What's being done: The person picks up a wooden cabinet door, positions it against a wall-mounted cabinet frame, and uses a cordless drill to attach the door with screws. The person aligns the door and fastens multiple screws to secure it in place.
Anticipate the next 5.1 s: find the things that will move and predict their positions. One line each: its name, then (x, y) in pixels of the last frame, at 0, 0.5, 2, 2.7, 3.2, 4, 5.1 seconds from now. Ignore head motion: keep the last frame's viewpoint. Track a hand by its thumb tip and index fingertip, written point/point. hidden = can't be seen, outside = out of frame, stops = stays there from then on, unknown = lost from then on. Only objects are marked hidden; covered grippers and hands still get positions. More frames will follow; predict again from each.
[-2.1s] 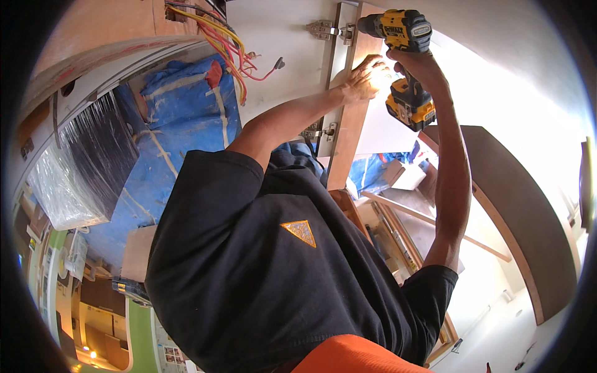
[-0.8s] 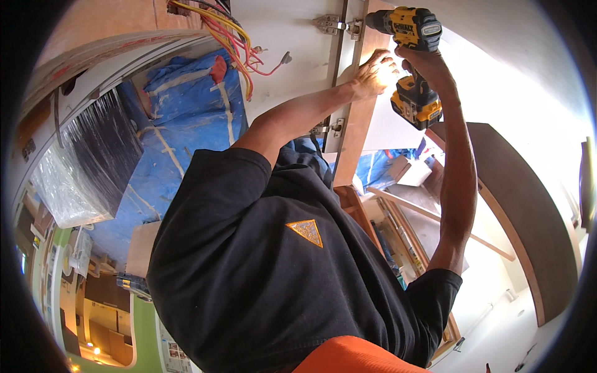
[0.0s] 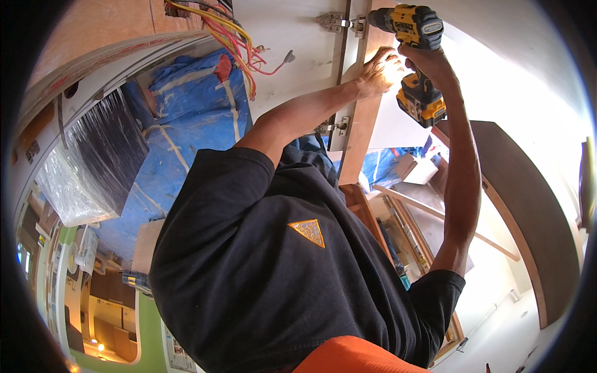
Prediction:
yellow and black cordless drill: (415, 35) (414, 36) (412, 42) (430, 54) (414, 43) (415, 38) (417, 45)
left hand: (388, 80)/(406, 69) (391, 77)/(405, 69) (394, 77)/(404, 64) (405, 82)/(412, 75) (396, 81)/(407, 65) (400, 89)/(411, 73) (398, 78)/(403, 69)
right hand: (401, 51)/(403, 55) (398, 52)/(400, 49) (395, 53)/(396, 51) (411, 60)/(410, 57) (400, 55)/(400, 48) (399, 50)/(399, 47) (402, 59)/(402, 56)

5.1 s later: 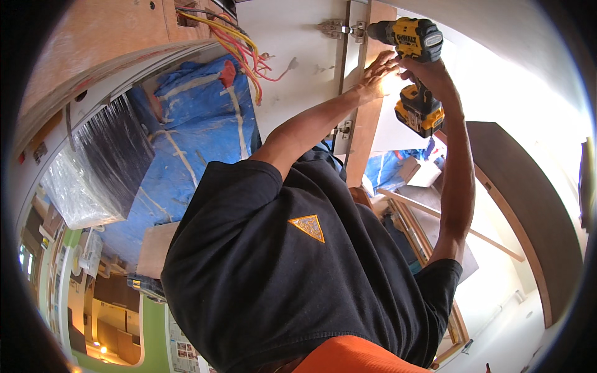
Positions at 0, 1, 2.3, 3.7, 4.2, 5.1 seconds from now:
yellow and black cordless drill: (415, 47) (405, 59) (414, 42) (406, 26) (412, 28) (412, 31)
right hand: (401, 61)/(401, 58) (392, 74)/(396, 72) (399, 57)/(398, 50) (397, 47)/(401, 45) (396, 46)/(399, 43) (397, 49)/(401, 52)

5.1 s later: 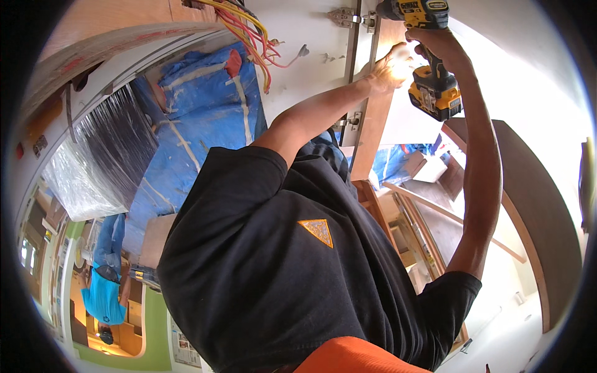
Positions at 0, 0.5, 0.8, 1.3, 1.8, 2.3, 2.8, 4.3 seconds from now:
yellow and black cordless drill: (424, 21) (427, 18) (428, 24) (427, 21) (444, 42) (415, 111) (407, 118) (403, 133)
left hand: (403, 78)/(418, 65) (403, 73)/(416, 62) (407, 74)/(413, 64) (408, 73)/(411, 65) (413, 72)/(415, 66) (355, 49)/(361, 52) (330, 50)/(331, 39) (345, 67)/(351, 71)
right hand: (409, 37)/(413, 40) (406, 29)/(411, 27) (409, 35)/(410, 31) (409, 36)/(412, 37) (424, 53)/(422, 46) (396, 120)/(398, 107) (389, 124)/(392, 113) (384, 141)/(389, 129)

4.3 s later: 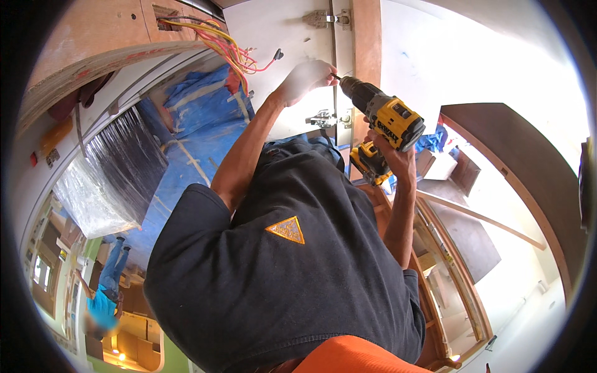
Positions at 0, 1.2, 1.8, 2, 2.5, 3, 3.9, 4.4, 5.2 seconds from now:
yellow and black cordless drill: (391, 125) (404, 33) (399, 12) (398, 12) (397, 10) (399, 13) (396, 11) (392, 8) (433, 108)
left hand: (326, 70)/(333, 73) (356, 16)/(365, 13) (369, 50)/(373, 48) (380, 67)/(380, 63) (392, 73)/(399, 65) (387, 75)/(395, 67) (390, 75)/(396, 68) (391, 73)/(393, 68) (383, 68)/(386, 64)
right hand: (372, 135)/(377, 124) (389, 46)/(390, 39) (387, 31)/(389, 28) (388, 32)/(392, 30) (386, 31)/(390, 29) (386, 31)/(389, 28) (388, 32)/(392, 30) (388, 27)/(391, 24) (415, 112)/(416, 102)

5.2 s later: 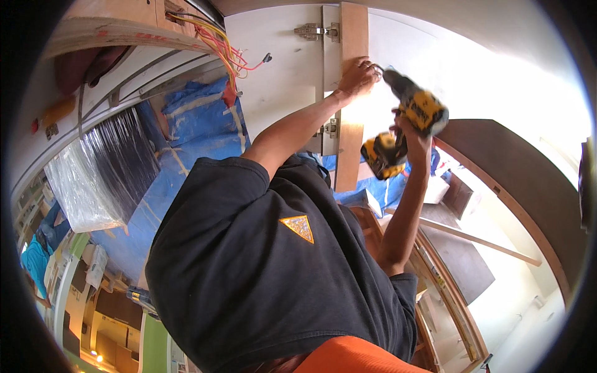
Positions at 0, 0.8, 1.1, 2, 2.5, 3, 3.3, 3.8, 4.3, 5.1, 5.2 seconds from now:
yellow and black cordless drill: (418, 114) (391, 201) (392, 196) (384, 206) (370, 193) (368, 193) (370, 196) (389, 195) (396, 178) (379, 154) (379, 152)
left hand: (372, 81)/(374, 78) (356, 107)/(363, 102) (294, 105)/(296, 97) (311, 81)/(312, 83) (342, 123)/(347, 129) (338, 126)/(346, 134) (343, 130)/(348, 134) (356, 159)/(358, 156) (360, 151)/(361, 145) (366, 151)/(371, 140) (365, 152)/(371, 141)
right hand: (400, 118)/(400, 109) (377, 202)/(382, 195) (380, 197)/(384, 190) (369, 203)/(378, 194) (351, 194)/(360, 184) (348, 195)/(359, 186) (351, 196)/(367, 186) (372, 193)/(376, 188) (380, 181)/(388, 172) (367, 166)/(369, 157) (367, 166)/(369, 156)

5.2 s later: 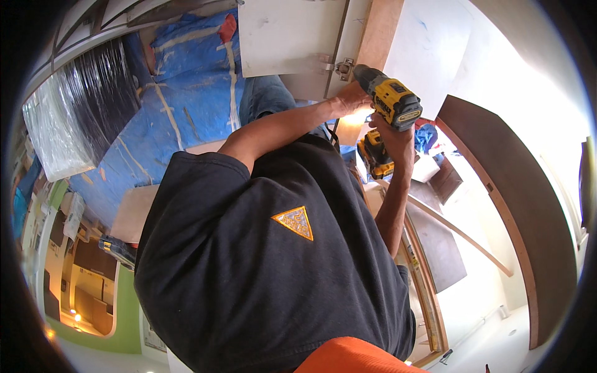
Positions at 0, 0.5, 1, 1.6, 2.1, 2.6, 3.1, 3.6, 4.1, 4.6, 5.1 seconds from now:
yellow and black cordless drill: (393, 105) (389, 102) (391, 105) (391, 108) (390, 108) (390, 109) (389, 109) (389, 108) (383, 101) (388, 95) (413, 148)
left hand: (371, 105)/(381, 95) (368, 101)/(379, 91) (357, 89)/(375, 82) (370, 102)/(382, 91) (366, 95)/(382, 89) (372, 95)/(382, 91) (373, 92)/(382, 86) (382, 107)/(387, 90) (378, 108)/(383, 97) (372, 105)/(377, 99) (370, 104)/(375, 96)
right hand: (376, 117)/(379, 108) (371, 114)/(375, 104) (372, 117)/(378, 107) (371, 118)/(378, 107) (370, 115)/(376, 106) (370, 117)/(378, 105) (371, 116)/(377, 104) (372, 120)/(382, 101) (370, 115)/(383, 94) (384, 113)/(389, 84) (394, 149)/(401, 137)

